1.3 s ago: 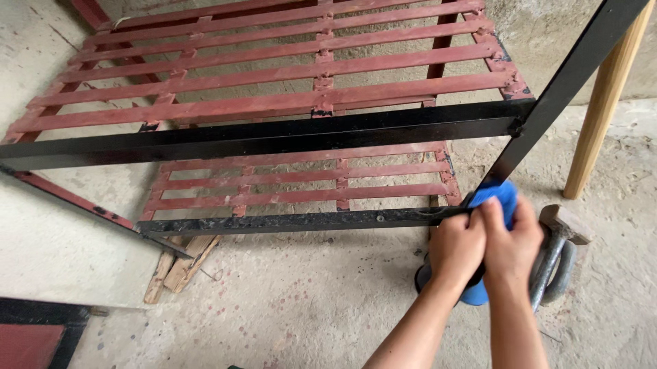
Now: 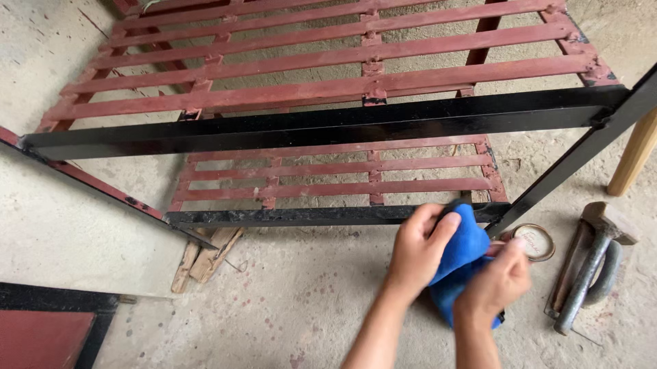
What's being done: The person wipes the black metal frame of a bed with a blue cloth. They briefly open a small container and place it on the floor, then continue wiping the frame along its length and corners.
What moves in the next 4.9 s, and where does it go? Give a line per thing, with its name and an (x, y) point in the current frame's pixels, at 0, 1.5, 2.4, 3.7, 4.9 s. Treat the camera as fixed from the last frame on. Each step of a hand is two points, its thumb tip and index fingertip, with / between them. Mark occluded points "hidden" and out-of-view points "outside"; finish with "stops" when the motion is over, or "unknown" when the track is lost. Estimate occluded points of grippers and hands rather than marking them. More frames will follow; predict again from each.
blue cloth: (460, 251) (469, 220) (471, 207) (467, 213) (469, 229)
left hand: (454, 218)/(454, 217) (441, 242)/(453, 236) (443, 235)/(468, 237) (445, 240)/(462, 244) (460, 242)/(459, 245)
right hand: (520, 241)/(486, 250) (464, 233)/(473, 206) (447, 218)/(485, 199) (450, 227)/(466, 204) (475, 230)/(482, 237)

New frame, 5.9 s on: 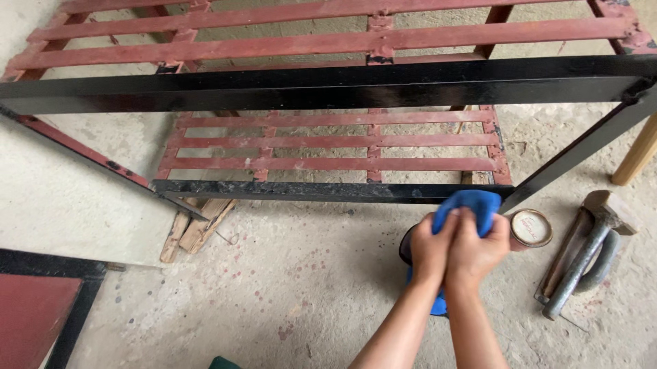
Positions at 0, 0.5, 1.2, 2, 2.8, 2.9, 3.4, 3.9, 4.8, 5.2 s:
blue cloth: (464, 207) (501, 227) (464, 239) (459, 235) (480, 226) (492, 218) (498, 219) (496, 211) (481, 209) (460, 245)
left hand: (453, 212)/(450, 221) (494, 234)/(483, 235) (456, 253)/(456, 252) (456, 250)/(456, 251) (476, 230)/(467, 235) (488, 222)/(480, 227) (488, 221)/(478, 227) (488, 211)/(480, 225) (460, 213)/(467, 229) (429, 210)/(444, 211)
right hand: (466, 210)/(470, 218) (514, 226)/(518, 230) (468, 232)/(477, 236) (463, 232)/(472, 235) (480, 222)/(486, 221) (495, 217)/(503, 215) (501, 217)/(509, 220) (497, 209)/(506, 218) (476, 212)/(480, 207) (410, 219)/(406, 191)

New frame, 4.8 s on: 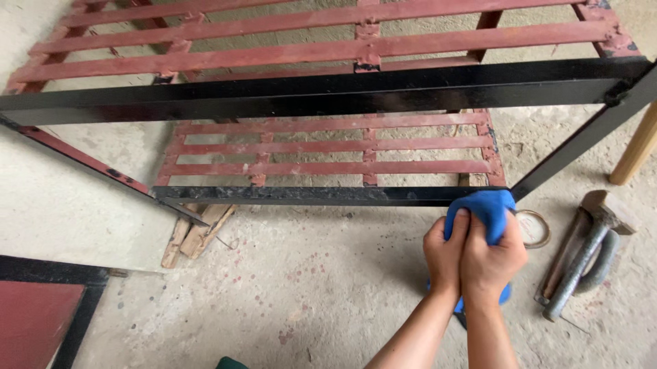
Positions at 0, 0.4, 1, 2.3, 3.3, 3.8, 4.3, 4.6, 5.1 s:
blue cloth: (483, 210) (462, 247) (477, 247) (468, 219) (427, 208) (366, 204) (375, 206) (318, 206) (356, 204)
left hand: (461, 215)/(469, 230) (430, 211)/(445, 213) (448, 212)/(461, 213) (425, 215)/(433, 213) (426, 224)/(433, 220) (380, 225)/(386, 221) (381, 226)/(388, 226) (339, 224)/(342, 214) (371, 224)/(379, 228)
right hand: (477, 214)/(481, 208) (411, 222)/(405, 194) (423, 220)/(434, 189) (428, 219)/(434, 185) (427, 216)/(424, 194) (370, 221)/(358, 201) (376, 220)/(361, 200) (327, 221)/(311, 201) (356, 224)/(342, 203)

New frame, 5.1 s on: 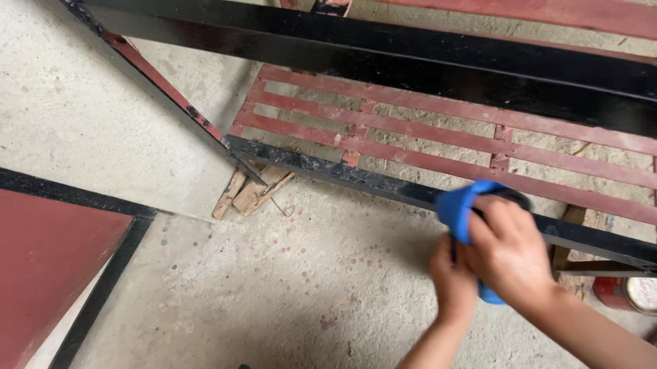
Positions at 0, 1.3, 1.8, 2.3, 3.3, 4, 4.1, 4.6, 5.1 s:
blue cloth: (460, 213) (570, 242) (472, 213) (505, 219) (421, 199) (425, 200) (428, 203) (576, 238) (538, 220)
left hand: (463, 237)/(469, 243) (573, 273)/(570, 272) (498, 245)/(490, 235) (521, 254)/(518, 259) (443, 223)/(444, 216) (450, 227)/(452, 219) (460, 231)/(458, 221) (583, 269)/(583, 270) (543, 261)/(539, 261)
right hand: (468, 241)/(460, 213) (597, 278)/(593, 245) (493, 242)/(485, 219) (531, 252)/(531, 232) (437, 228)/(435, 211) (441, 230)/(440, 215) (448, 234)/(446, 220) (610, 274)/(603, 250) (559, 263)/(557, 236)

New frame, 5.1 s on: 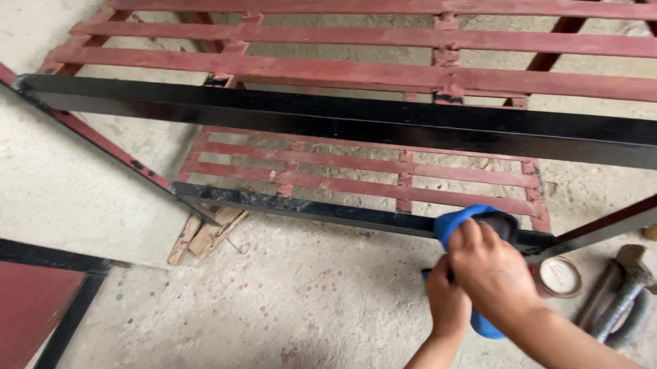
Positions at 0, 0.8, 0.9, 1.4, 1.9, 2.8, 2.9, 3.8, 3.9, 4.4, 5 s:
blue cloth: (454, 225) (423, 221) (415, 221) (507, 237) (396, 215) (364, 225) (358, 222) (339, 214) (339, 210) (334, 222) (319, 214)
left hand: (467, 261)/(467, 262) (452, 251)/(446, 249) (447, 250)/(442, 246) (505, 268)/(504, 276) (423, 244)/(412, 236) (381, 239)/(387, 238) (376, 236)/(383, 234) (329, 232)/(333, 219) (333, 231)/(337, 222) (317, 216)/(324, 221) (295, 219)/(298, 201)
right hand: (470, 260)/(464, 237) (441, 250)/(433, 226) (433, 251)/(426, 229) (520, 258)/(521, 245) (397, 248)/(398, 227) (376, 244)/(361, 224) (369, 243)/(354, 221) (340, 229)/(334, 209) (336, 224)/(331, 203) (331, 227)/(332, 215) (325, 217)/(324, 211)

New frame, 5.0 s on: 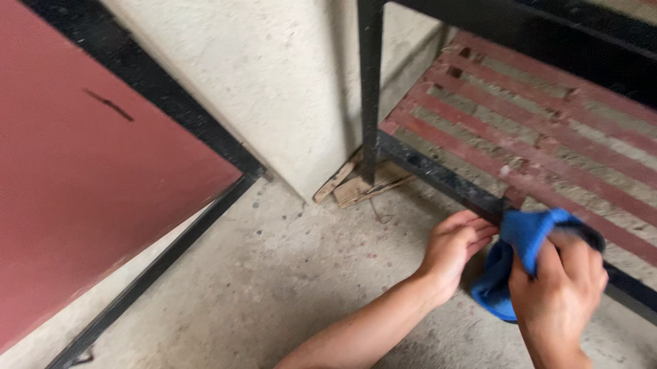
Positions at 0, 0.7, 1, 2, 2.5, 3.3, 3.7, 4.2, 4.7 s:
blue cloth: (518, 246) (459, 204) (509, 241) (477, 215) (406, 169) (421, 200) (462, 238) (481, 277) (524, 276)
left hand: (476, 234)/(490, 217) (450, 225)/(460, 211) (486, 245)/(498, 235) (463, 225)/(471, 222) (401, 187)/(412, 182) (430, 203)/(438, 196) (424, 213)/(430, 206) (423, 244)/(429, 235) (475, 244)/(479, 235)
right hand: (526, 254)/(534, 249) (470, 225)/(469, 200) (511, 253)/(518, 234) (480, 228)/(483, 213) (406, 179)/(405, 155) (437, 216)/(418, 197) (491, 222)/(501, 220) (498, 302)/(497, 288) (597, 259)/(598, 250)

